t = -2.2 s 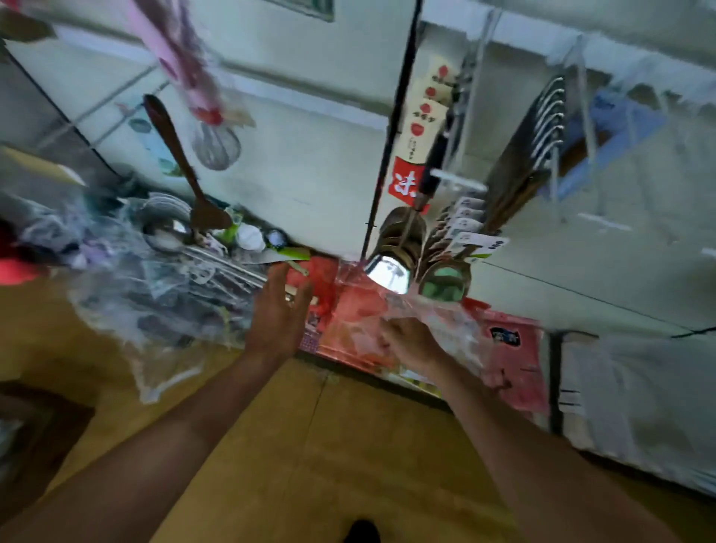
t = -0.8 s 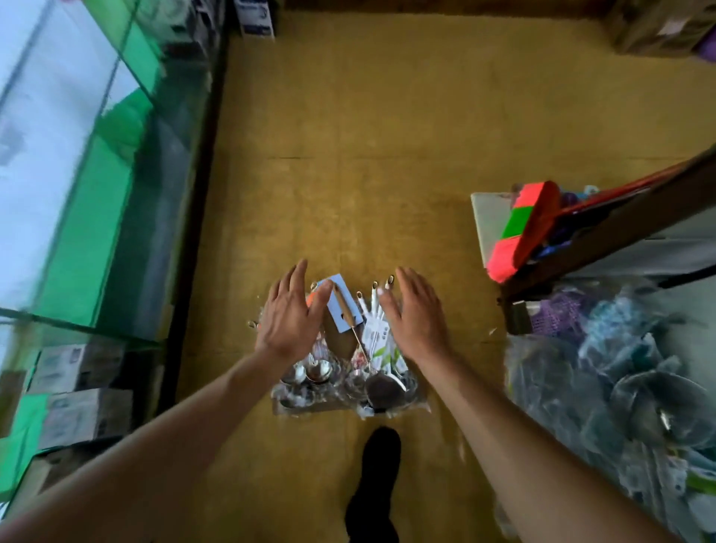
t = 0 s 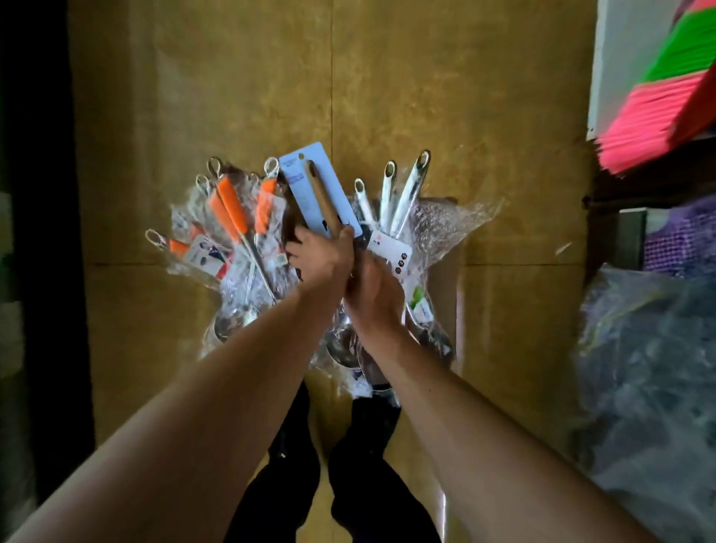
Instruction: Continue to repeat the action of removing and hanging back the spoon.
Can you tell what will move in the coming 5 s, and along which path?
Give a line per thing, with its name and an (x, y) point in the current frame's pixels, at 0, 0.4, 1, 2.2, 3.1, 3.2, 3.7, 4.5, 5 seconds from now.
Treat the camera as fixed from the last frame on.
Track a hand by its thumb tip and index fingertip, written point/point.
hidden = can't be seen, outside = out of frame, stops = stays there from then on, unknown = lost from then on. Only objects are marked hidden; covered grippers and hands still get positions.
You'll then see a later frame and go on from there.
wooden-handled steel spatula with blue card: (345, 255) (341, 255) (414, 175) hidden hidden hidden hidden hidden hidden
left hand: (349, 230)/(304, 233) (349, 218)/(324, 221) (353, 54)/(374, 74) unknown
right hand: (347, 269)/(353, 257) (349, 263)/(345, 259) (408, 217)/(393, 204) unknown

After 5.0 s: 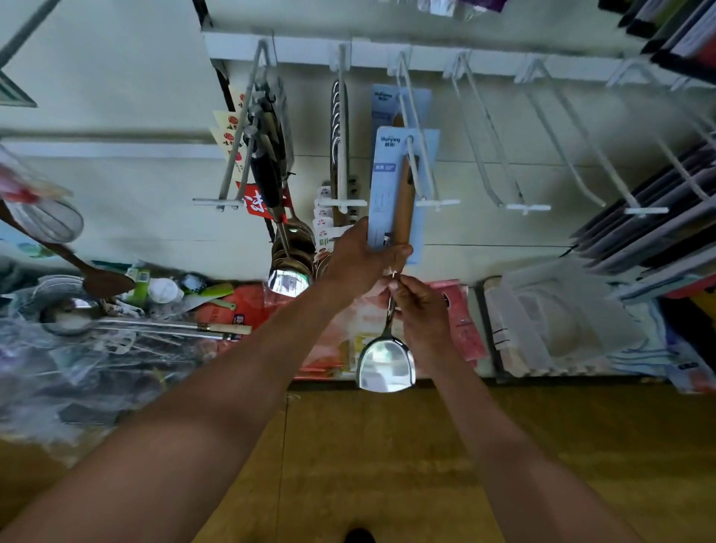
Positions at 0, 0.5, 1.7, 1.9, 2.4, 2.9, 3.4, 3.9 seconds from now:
wooden-handled steel spatula with blue card: (395, 274) (390, 234) hidden hidden hidden hidden hidden hidden
left hand: (411, 251)/(394, 239) (387, 268)/(379, 252) outside outside outside outside outside outside
right hand: (392, 284)/(382, 278) (383, 246)/(376, 251) outside outside outside outside outside outside

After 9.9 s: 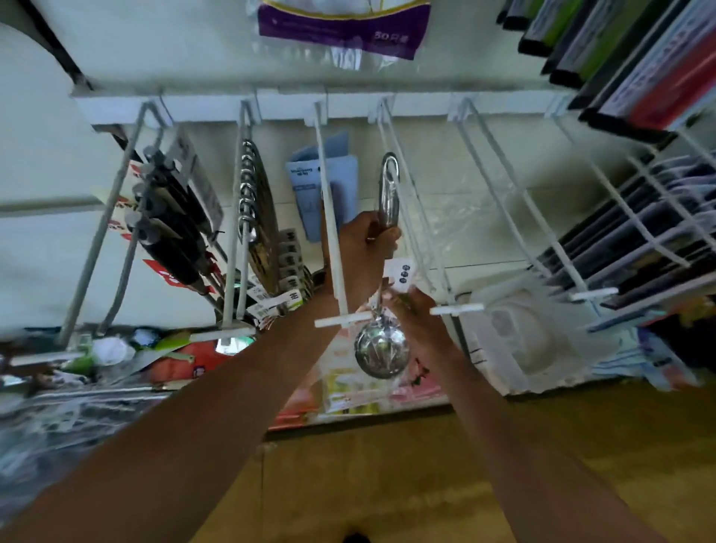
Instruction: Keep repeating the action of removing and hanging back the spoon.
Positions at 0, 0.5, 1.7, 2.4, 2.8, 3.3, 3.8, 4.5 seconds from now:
steel ladle with white card in plastic wrap: (387, 274) (384, 250) hidden hidden hidden hidden hidden hidden
left hand: (387, 235)/(387, 237) (364, 267)/(344, 237) unknown
right hand: (387, 297)/(384, 299) (384, 309)/(396, 320) unknown

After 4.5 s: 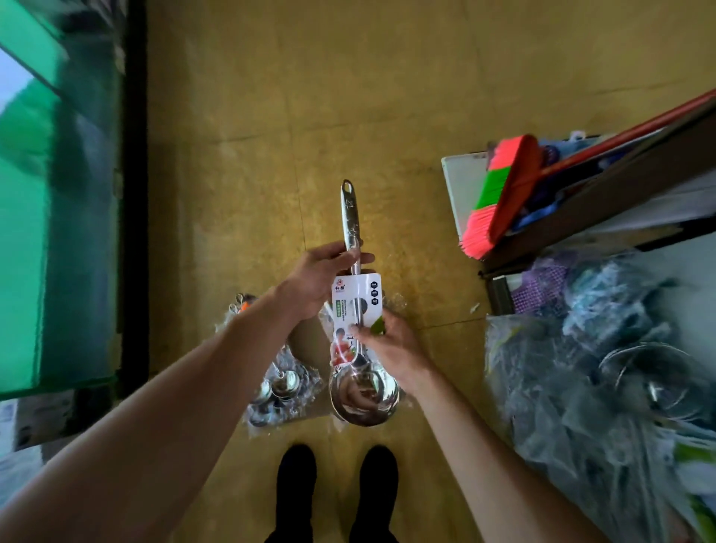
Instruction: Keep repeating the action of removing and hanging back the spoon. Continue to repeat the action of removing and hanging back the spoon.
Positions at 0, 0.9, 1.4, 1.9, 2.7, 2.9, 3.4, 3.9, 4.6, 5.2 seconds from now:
steel ladle with white card: (358, 305) (625, 484) outside hidden hidden outside outside hidden hidden hidden
left hand: (357, 255)/(361, 254) outside unknown

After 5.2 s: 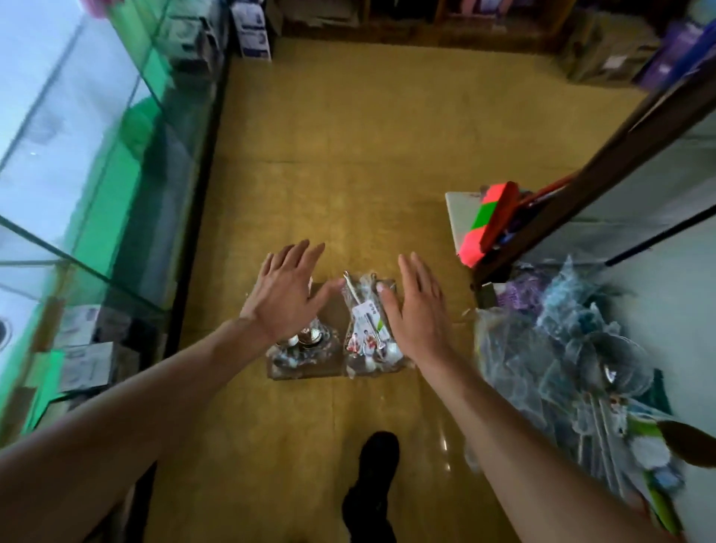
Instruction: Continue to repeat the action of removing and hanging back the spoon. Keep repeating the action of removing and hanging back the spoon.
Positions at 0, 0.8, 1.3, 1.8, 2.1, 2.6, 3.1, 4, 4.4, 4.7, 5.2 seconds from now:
steel ladle with white card in plastic wrap: (370, 320) (370, 320) (370, 307) (404, 224) (453, 194) (608, 301) outside hidden hidden hidden hidden
left hand: (340, 277)/(319, 242) (352, 298)/(340, 305) (362, 289)/(362, 290) (408, 202)/(407, 203) (472, 164)/(468, 167) (652, 277)/(648, 274) outside unknown
right hand: (383, 285)/(402, 258) (375, 320)/(392, 307) (373, 322)/(375, 326) (391, 232)/(395, 246) (441, 209)/(440, 219) (583, 309)/(582, 306) outside unknown

